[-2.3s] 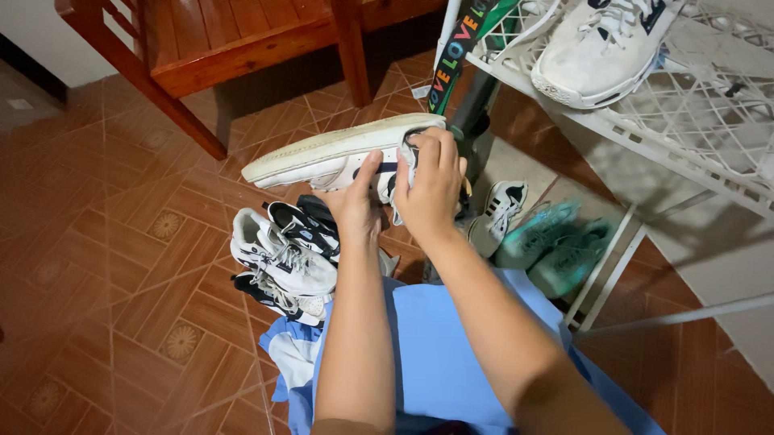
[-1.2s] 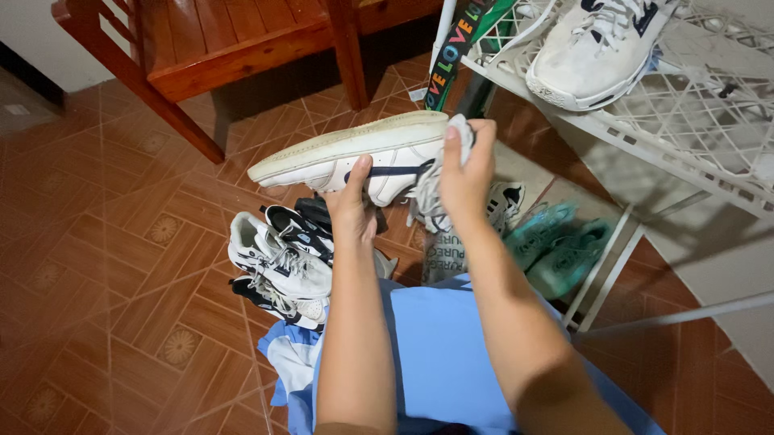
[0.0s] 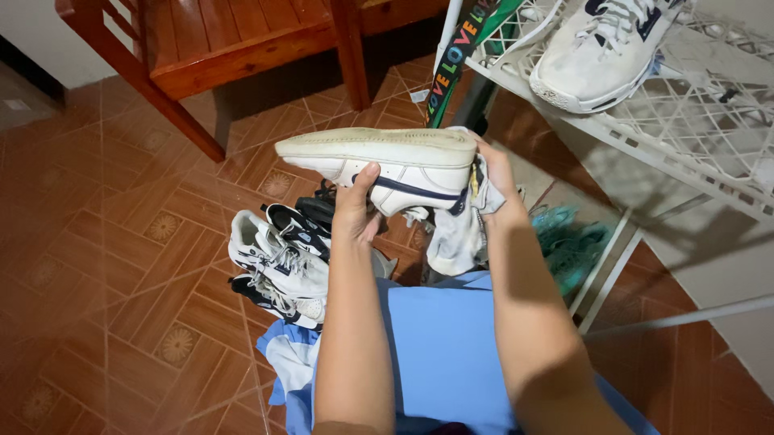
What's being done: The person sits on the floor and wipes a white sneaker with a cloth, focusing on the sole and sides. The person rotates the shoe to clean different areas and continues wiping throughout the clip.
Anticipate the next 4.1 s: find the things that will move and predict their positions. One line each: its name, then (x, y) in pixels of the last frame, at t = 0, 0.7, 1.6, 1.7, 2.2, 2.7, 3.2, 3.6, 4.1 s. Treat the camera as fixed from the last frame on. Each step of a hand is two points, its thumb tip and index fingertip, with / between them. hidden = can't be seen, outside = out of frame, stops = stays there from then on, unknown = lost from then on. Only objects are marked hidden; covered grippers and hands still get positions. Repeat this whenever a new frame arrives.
white Nike sneaker with navy swoosh: (385, 166) (352, 157) (375, 163) (373, 161) (357, 155) (355, 151) (341, 159) (340, 158) (362, 147)
white and grey cloth: (461, 224) (406, 165) (457, 212) (452, 206) (412, 164) (397, 155) (421, 171) (411, 173) (397, 170)
left hand: (376, 168)/(367, 148) (394, 164)/(325, 159) (378, 169)/(358, 148) (379, 166)/(352, 146) (401, 167)/(332, 150) (401, 171)/(336, 145) (374, 168)/(308, 159) (381, 170)/(312, 161) (387, 176)/(342, 147)
right hand: (467, 134)/(449, 128) (402, 161)/(413, 142) (472, 127)/(465, 127) (472, 131)/(468, 132) (414, 159)/(424, 142) (390, 174)/(392, 153) (422, 151)/(430, 135) (411, 157)/(419, 143) (387, 180)/(392, 159)

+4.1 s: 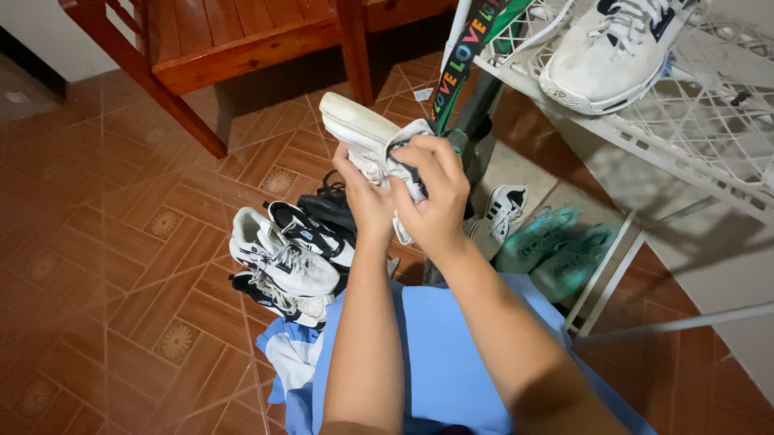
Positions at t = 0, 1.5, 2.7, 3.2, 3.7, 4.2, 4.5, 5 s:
white Nike sneaker with navy swoosh: (369, 143) (370, 144) (356, 148) (397, 153) (349, 153) (363, 148) (388, 148) (362, 148)
white and grey cloth: (406, 167) (412, 168) (411, 174) (436, 167) (417, 181) (417, 175) (431, 169) (419, 175)
left hand: (393, 173)/(348, 142) (404, 167)/(346, 137) (404, 181)/(331, 143) (405, 196)/(366, 140) (394, 179)/(328, 153) (410, 182)/(343, 138) (412, 196)/(361, 141) (403, 182)/(342, 139)
right hand: (395, 177)/(402, 156) (405, 165)/(412, 146) (405, 159)/(415, 145) (435, 143)/(450, 131) (407, 165)/(413, 149) (408, 161)/(416, 146) (426, 148)/(439, 133) (411, 158)/(421, 145)

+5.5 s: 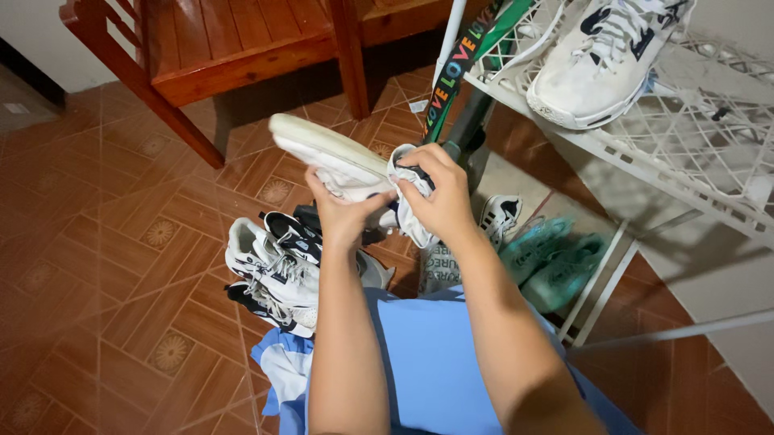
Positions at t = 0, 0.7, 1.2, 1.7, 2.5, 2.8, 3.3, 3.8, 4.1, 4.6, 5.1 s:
white Nike sneaker with navy swoosh: (345, 164) (380, 163) (349, 166) (350, 158) (355, 153) (332, 167) (387, 162) (382, 158) (390, 165) (384, 155) (350, 165)
white and grey cloth: (409, 193) (419, 181) (418, 192) (409, 188) (401, 190) (401, 200) (418, 175) (408, 179) (421, 168) (407, 180) (464, 198)
left hand: (391, 195)/(327, 162) (406, 210)/(354, 156) (388, 194)/(330, 162) (392, 197)/(333, 152) (397, 188)/(339, 152) (376, 188)/(317, 162) (396, 200)/(359, 154) (382, 200)/(349, 154) (378, 206)/(365, 156) (387, 179)/(349, 154) (360, 176)/(321, 148)
right hand: (399, 180)/(405, 164) (412, 161)/(423, 146) (403, 177)/(410, 162) (400, 170)/(408, 156) (391, 173)/(400, 159) (386, 184)/(392, 169) (409, 158)/(421, 146) (401, 179)/(401, 162) (411, 167)/(418, 149) (401, 164)/(410, 151) (478, 132)/(476, 127)

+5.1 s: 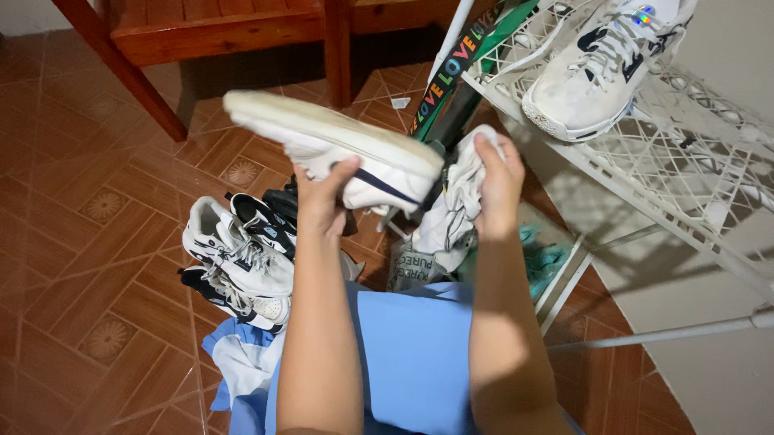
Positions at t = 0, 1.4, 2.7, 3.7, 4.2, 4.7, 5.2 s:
white Nike sneaker with navy swoosh: (345, 151) (400, 113) (367, 154) (380, 157) (378, 158) (363, 149) (364, 147)
white and grey cloth: (455, 199) (428, 221) (431, 181) (404, 182) (408, 171) (400, 178) (389, 195)
left hand: (357, 163)/(315, 129) (348, 158)/(343, 153) (346, 150)/(352, 145) (380, 162)/(377, 148) (387, 169)/(385, 152) (334, 152)/(349, 141) (342, 155)/(354, 149)
right hand: (477, 134)/(475, 130) (457, 141)/(444, 137) (473, 151)/(483, 143) (409, 157)/(417, 152) (403, 161)/(409, 136) (392, 183)/(385, 165) (382, 195)/(375, 177)

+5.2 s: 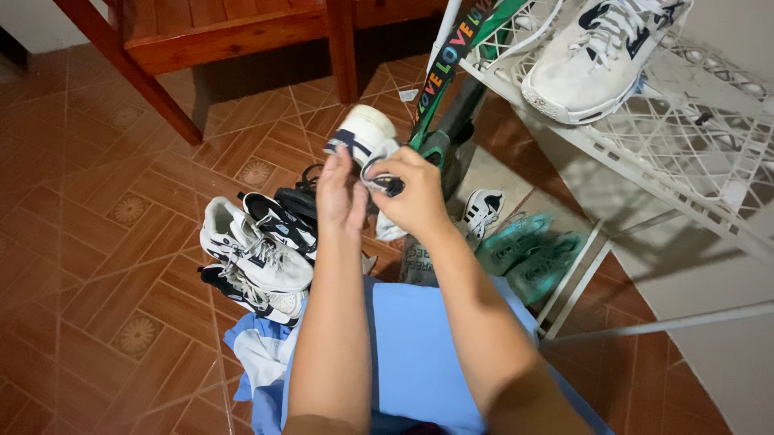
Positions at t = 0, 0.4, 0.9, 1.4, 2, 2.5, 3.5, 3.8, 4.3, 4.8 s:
white Nike sneaker with navy swoosh: (363, 140) (357, 139) (391, 149) (363, 147) (370, 145) (368, 150) (362, 145) (382, 159) (380, 157) (387, 155)
white and grey cloth: (387, 187) (389, 198) (410, 181) (411, 195) (406, 172) (400, 148) (402, 169) (401, 162) (399, 174) (420, 158)
left hand: (340, 149)/(353, 143) (328, 148)/(341, 139) (391, 160)/(400, 146) (321, 146)/(333, 132) (347, 149)/(361, 138) (348, 152)/(360, 140) (334, 151)/(351, 139) (379, 160)/(389, 145) (355, 150)/(379, 142) (353, 150)/(378, 139)
right hand: (380, 188)/(372, 170) (381, 193)/(374, 175) (415, 144)/(420, 123) (411, 171)/(415, 158) (410, 147)/(416, 133) (393, 161)/(390, 139) (401, 151)/(407, 133) (399, 152)/(395, 136) (395, 155)/(390, 140) (426, 142)/(429, 126)

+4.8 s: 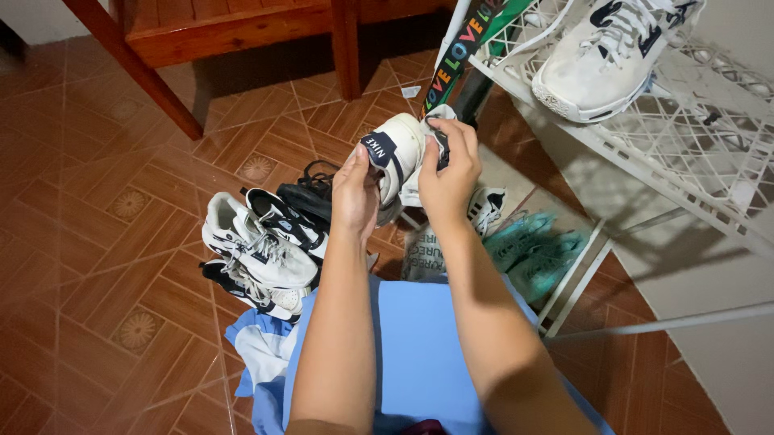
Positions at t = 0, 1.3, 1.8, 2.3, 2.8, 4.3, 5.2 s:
white Nike sneaker with navy swoosh: (392, 152) (380, 149) (363, 139) (356, 144) (388, 161) (371, 155) (371, 155)
white and grey cloth: (426, 155) (416, 158) (381, 170) (399, 180) (419, 171) (404, 185) (403, 173)
left hand: (357, 146)/(382, 136) (338, 144)/(366, 137) (328, 147)/(352, 140) (308, 153)/(324, 144) (373, 147)/(389, 150) (364, 148)/(373, 145) (353, 151)/(363, 143)
right hand: (432, 139)/(435, 123) (420, 142)/(424, 125) (377, 171)/(369, 160) (392, 175)/(386, 163) (419, 144)/(419, 132) (405, 160)/(403, 151) (404, 155)/(403, 145)

